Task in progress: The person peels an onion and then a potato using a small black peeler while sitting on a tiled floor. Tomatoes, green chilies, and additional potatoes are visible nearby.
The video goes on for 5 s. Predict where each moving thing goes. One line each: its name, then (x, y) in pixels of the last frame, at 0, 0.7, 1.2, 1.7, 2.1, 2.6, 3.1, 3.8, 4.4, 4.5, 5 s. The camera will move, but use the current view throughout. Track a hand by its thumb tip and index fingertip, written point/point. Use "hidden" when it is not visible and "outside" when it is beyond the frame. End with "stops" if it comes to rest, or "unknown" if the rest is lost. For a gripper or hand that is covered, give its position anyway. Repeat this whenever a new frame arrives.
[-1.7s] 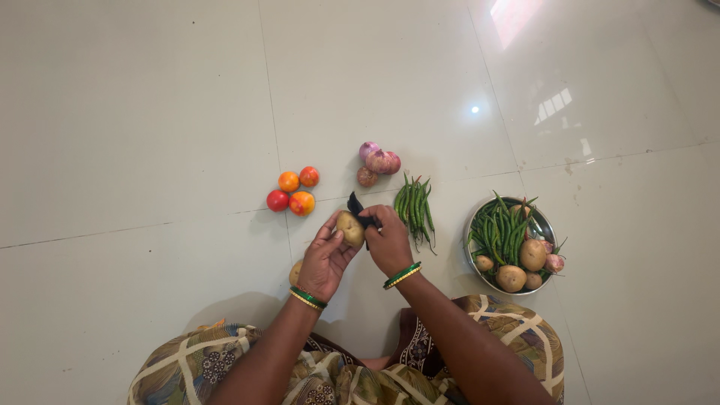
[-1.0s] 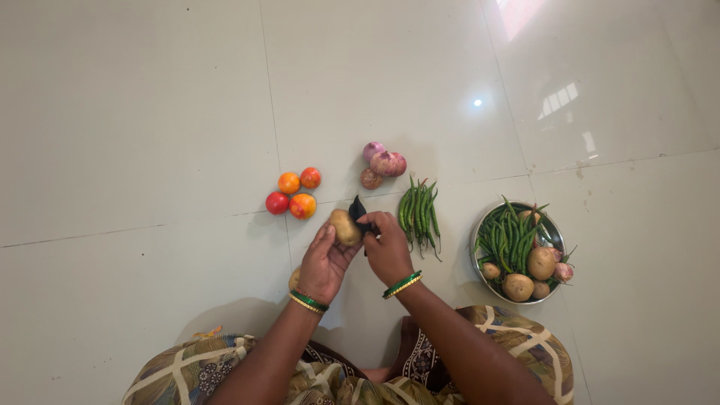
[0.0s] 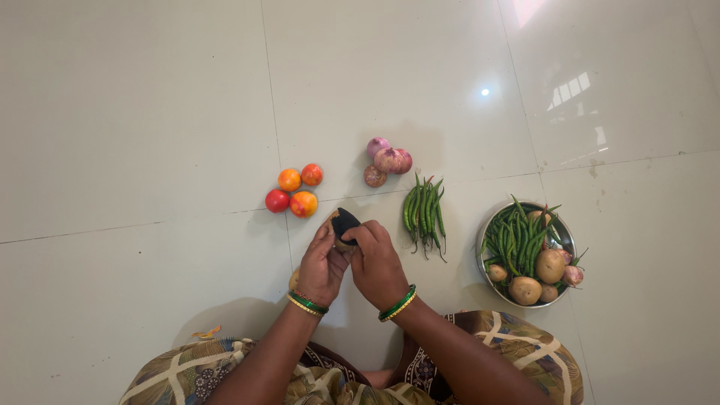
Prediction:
light brown potato: (342, 237) (343, 224) (363, 237) (348, 238) (360, 237) (354, 240) (348, 240) (343, 233) (361, 250) (354, 243) (348, 244)
small black peeler: (348, 226) (361, 219) (368, 214) (355, 223) (370, 215) (354, 222) (358, 223) (358, 220) (363, 219) (363, 219) (349, 226)
left hand: (330, 231)/(340, 213) (331, 227)/(338, 211) (356, 240)/(360, 221) (344, 232)/(348, 214) (349, 234)/(358, 219) (357, 242)/(360, 229) (340, 232)/(345, 215) (333, 232)/(339, 217) (352, 249)/(361, 230) (343, 242)/(351, 222) (349, 251)/(354, 234)
right hand: (359, 248)/(349, 237) (368, 240)/(361, 226) (382, 229)/(374, 217) (366, 242)/(359, 231) (382, 231)/(376, 220) (369, 239)/(361, 229) (366, 244)/(360, 232) (367, 239)/(362, 228) (377, 234)/(371, 222) (375, 235)/(370, 224) (360, 243)/(357, 235)

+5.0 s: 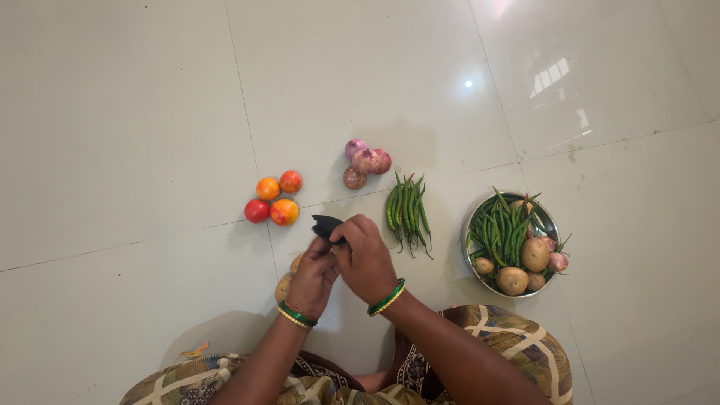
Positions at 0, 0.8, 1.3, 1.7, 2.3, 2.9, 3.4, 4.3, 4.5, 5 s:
light brown potato: (333, 246) (327, 247) (336, 241) (328, 247) (325, 234) (332, 239) stops
small black peeler: (330, 228) (327, 230) (343, 219) (327, 230) (337, 223) stops
left hand: (335, 253)/(339, 235) (327, 248)/(329, 226) (321, 240)/(331, 219) (326, 245)/(328, 226) (317, 237)/(316, 218) (325, 240)/(323, 222) stops
right hand: (343, 245)/(338, 237) (342, 249)/(334, 239) (356, 236)/(351, 226) (341, 249)/(334, 241) (347, 242)/(343, 231) (355, 236)/(349, 225) stops

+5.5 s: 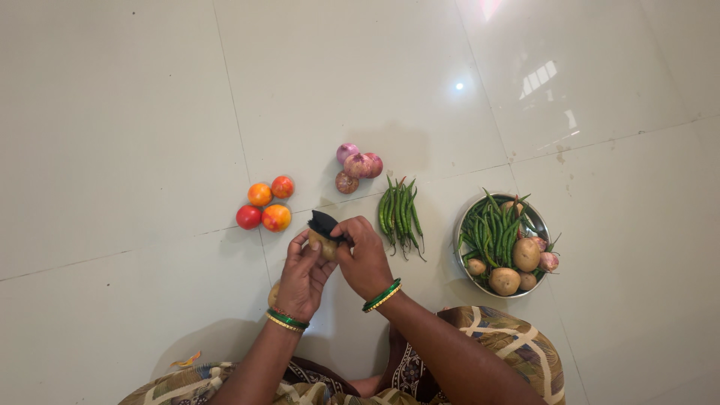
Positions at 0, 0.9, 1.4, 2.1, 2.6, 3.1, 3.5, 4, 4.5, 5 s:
small black peeler: (327, 227) (322, 233) (337, 227) (339, 225) (328, 229) (343, 222) (336, 223) (342, 223) (333, 226) (344, 222)
left hand: (314, 244)/(313, 231) (317, 245)/(315, 230) (318, 245)/(321, 223) (322, 248)/(329, 224) (315, 240)/(318, 221) (330, 248)/(331, 227) (318, 240)/(314, 223) (332, 253)/(327, 228) (323, 247)/(314, 227) (320, 245)/(314, 227)
right hand: (343, 244)/(338, 233) (339, 249)/(330, 237) (352, 245)/(339, 225) (355, 243)/(340, 222) (340, 251)/(326, 230) (357, 238)/(344, 220) (347, 244)/(335, 222) (357, 236)/(344, 222) (345, 246)/(334, 230) (353, 239)/(345, 225)

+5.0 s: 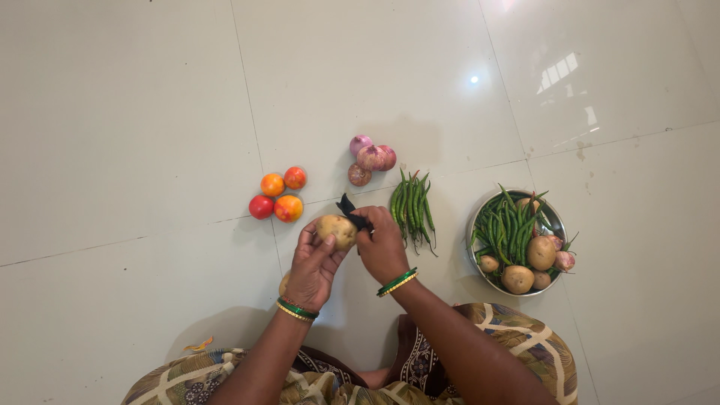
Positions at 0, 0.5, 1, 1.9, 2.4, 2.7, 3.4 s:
small black peeler: (354, 215) (342, 221) (342, 220) (341, 219) (358, 217) (345, 217) (335, 226)
left hand: (330, 237)/(325, 219) (342, 247)/(333, 225) (328, 237)/(319, 221) (332, 235)/(321, 219) (339, 238)/(330, 219) (334, 235)/(321, 220) (348, 250)/(338, 229)
right hand: (363, 232)/(356, 218) (351, 240)/(343, 227) (355, 238)/(347, 226) (352, 238)/(346, 227) (367, 229)/(362, 219) (354, 238)/(350, 226) (349, 243)/(341, 236)

